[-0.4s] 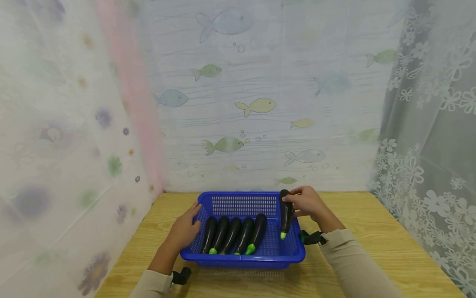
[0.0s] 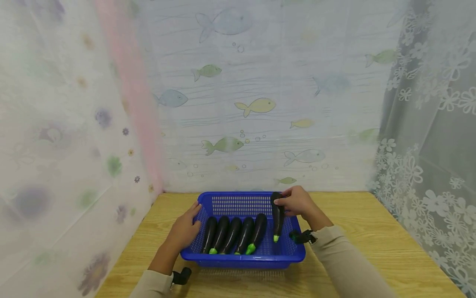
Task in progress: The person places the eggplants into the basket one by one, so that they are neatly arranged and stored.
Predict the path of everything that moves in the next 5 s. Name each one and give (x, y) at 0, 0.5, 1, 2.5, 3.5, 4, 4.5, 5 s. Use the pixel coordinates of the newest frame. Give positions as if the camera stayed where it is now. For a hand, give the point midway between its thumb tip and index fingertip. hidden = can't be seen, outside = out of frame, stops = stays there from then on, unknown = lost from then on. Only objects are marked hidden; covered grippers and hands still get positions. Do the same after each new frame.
dark purple eggplant with green stem: (277, 216) (271, 222) (269, 228) (270, 230) (271, 231) stops
right hand: (276, 199) (268, 205) (266, 210) stops

